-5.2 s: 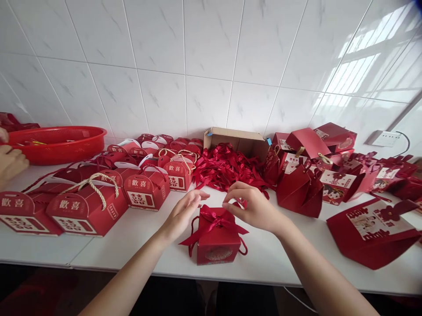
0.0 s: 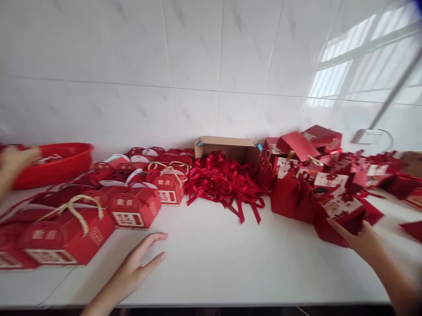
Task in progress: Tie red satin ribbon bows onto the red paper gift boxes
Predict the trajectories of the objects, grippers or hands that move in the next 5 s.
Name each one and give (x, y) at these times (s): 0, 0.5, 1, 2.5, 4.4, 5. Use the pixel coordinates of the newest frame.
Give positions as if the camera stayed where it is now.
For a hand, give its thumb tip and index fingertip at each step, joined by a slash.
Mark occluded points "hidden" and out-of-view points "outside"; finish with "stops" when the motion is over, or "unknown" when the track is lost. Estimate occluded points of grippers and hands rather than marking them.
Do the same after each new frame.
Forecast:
red gift box with gold rope handles: (68, 233) (84, 242) (104, 253) (189, 237) (202, 200) (202, 201)
red satin ribbon: hidden hidden hidden (262, 194) (261, 211) (231, 212)

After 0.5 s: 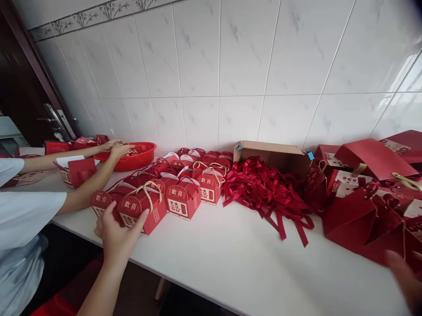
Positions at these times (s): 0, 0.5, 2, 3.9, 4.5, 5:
red gift box with gold rope handles: (156, 213) (168, 225) (226, 234) (243, 202) stops
red satin ribbon: hidden hidden (315, 209) (318, 228) (274, 220) (268, 217)

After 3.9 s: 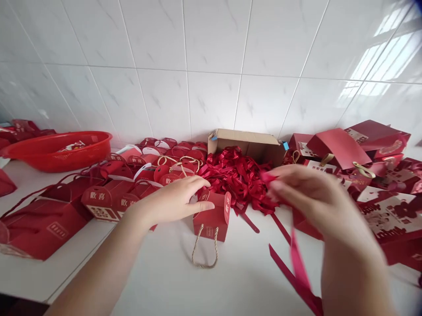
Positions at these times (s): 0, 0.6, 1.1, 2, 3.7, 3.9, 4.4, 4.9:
red satin ribbon: (295, 250) (247, 232) (240, 229) (246, 213) (248, 174) (230, 182) (211, 191) (207, 193)
left hand: (209, 204)/(212, 190) (214, 203)/(219, 199) (220, 195)/(221, 199) (206, 171)/(205, 178) (204, 199)/(191, 202) (201, 210)/(188, 212) (194, 201)/(186, 209) (194, 202)/(186, 209)
right hand: (259, 188)/(254, 182) (232, 202)/(236, 198) (225, 199)/(232, 197) (230, 200)/(236, 196) (253, 171)/(255, 185) (233, 176)/(241, 191) (218, 193)/(216, 205) (215, 196)/(212, 208)

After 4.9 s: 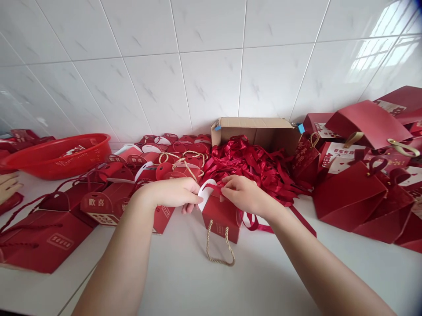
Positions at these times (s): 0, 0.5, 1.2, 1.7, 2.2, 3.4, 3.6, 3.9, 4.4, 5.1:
red satin ribbon: (216, 190) (215, 192) (215, 192) (213, 193) (206, 191) (216, 200) (214, 202) (215, 203) (217, 205) (217, 212)
left hand: (202, 202)/(194, 210) (203, 204)/(192, 210) (201, 203)/(191, 212) (202, 208)/(195, 216) (198, 189)/(190, 194) (126, 123)/(120, 133) (114, 122)/(105, 132) (102, 118)/(94, 128) (119, 121)/(127, 109) (171, 127)/(155, 101)
right hand: (226, 193)/(224, 207) (224, 193)/(221, 208) (227, 194)/(226, 209) (222, 193)/(225, 209) (216, 197)/(219, 211) (258, 206)/(259, 210) (262, 199)/(274, 207) (279, 175)/(296, 190) (323, 123)/(292, 141) (280, 150)/(279, 134)

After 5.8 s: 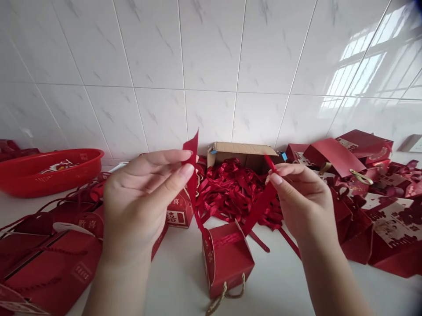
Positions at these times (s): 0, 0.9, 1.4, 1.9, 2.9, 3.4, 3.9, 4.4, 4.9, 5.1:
red satin ribbon: (226, 239) (234, 243) (236, 245) (237, 244) (240, 244) (237, 217) (231, 214) (231, 217) (227, 210) (225, 216)
left hand: (192, 169)/(187, 154) (196, 171)/(194, 161) (206, 178)/(217, 161) (210, 185)/(223, 161) (212, 179)/(224, 156) (235, 197)/(221, 152) (234, 198)/(228, 163) (230, 201)/(230, 165) (226, 195)/(231, 176) (221, 180)/(225, 165)
right hand: (273, 178)/(279, 177) (309, 168)/(317, 166) (304, 169)/(310, 166) (284, 173)/(293, 163) (292, 168)/(300, 167) (253, 184)/(255, 186) (238, 205)/(234, 199) (240, 202)/(233, 205) (247, 208)/(232, 213) (246, 205)/(233, 205)

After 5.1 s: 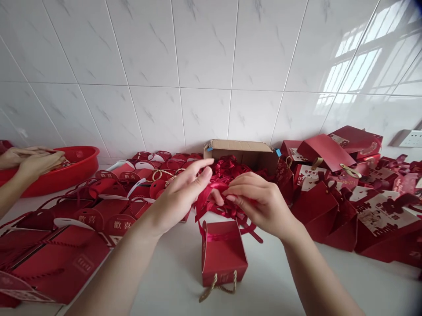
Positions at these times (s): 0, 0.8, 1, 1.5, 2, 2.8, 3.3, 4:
red satin ribbon: (214, 206) (224, 239) (224, 239) (223, 245) (226, 244) stops
left hand: (211, 173)/(216, 160) (154, 257)/(150, 267) (155, 262)/(151, 271) (211, 246)/(214, 239) (218, 247)/(217, 229) (218, 240)/(213, 250) (212, 237)/(191, 251) (171, 225)/(177, 238)
right hand: (234, 196)/(223, 196) (296, 251)/(303, 260) (294, 251)/(301, 261) (234, 265)/(223, 226) (232, 264)/(222, 230) (249, 253)/(255, 259) (254, 256)/(266, 262) (290, 213)/(263, 224)

